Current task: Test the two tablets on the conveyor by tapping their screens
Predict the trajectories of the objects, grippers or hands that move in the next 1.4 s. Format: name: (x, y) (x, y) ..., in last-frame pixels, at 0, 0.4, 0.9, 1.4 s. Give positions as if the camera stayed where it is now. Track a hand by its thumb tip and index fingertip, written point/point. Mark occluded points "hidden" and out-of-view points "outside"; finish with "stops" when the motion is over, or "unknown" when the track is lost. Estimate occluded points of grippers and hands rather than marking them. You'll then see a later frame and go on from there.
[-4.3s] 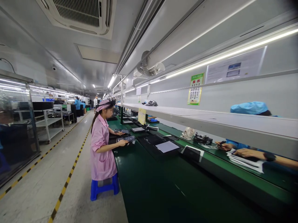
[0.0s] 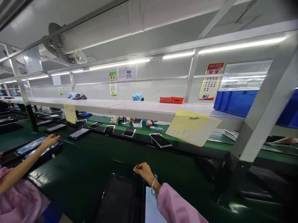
black tablet with timer screen: (118, 201) (118, 201) (118, 201) (125, 208)
right hand: (133, 170)/(135, 172) (119, 174)/(120, 175) (118, 174)/(121, 176) (131, 173)/(131, 171)

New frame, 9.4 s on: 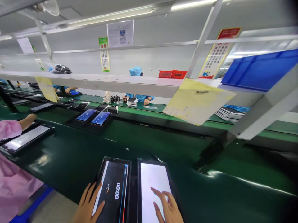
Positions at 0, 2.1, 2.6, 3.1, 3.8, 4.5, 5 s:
black tablet with timer screen: (113, 191) (114, 182) (114, 182) (114, 188) (113, 188) (114, 189) (114, 191)
right hand: (157, 202)/(153, 189) (152, 189)/(146, 177) (170, 185)/(168, 184) (153, 185)/(148, 176) (154, 187)/(148, 178) (168, 188)/(166, 180) (172, 196)/(169, 185)

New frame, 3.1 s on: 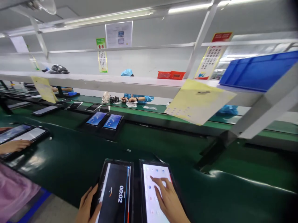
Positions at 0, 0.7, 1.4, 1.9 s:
left hand: (96, 200)/(97, 186) (98, 191)/(93, 181) (99, 197)/(98, 186) (104, 189)/(104, 185)
right hand: (156, 187)/(150, 178) (157, 189)/(150, 181) (171, 190)/(168, 181) (176, 198)/(172, 187)

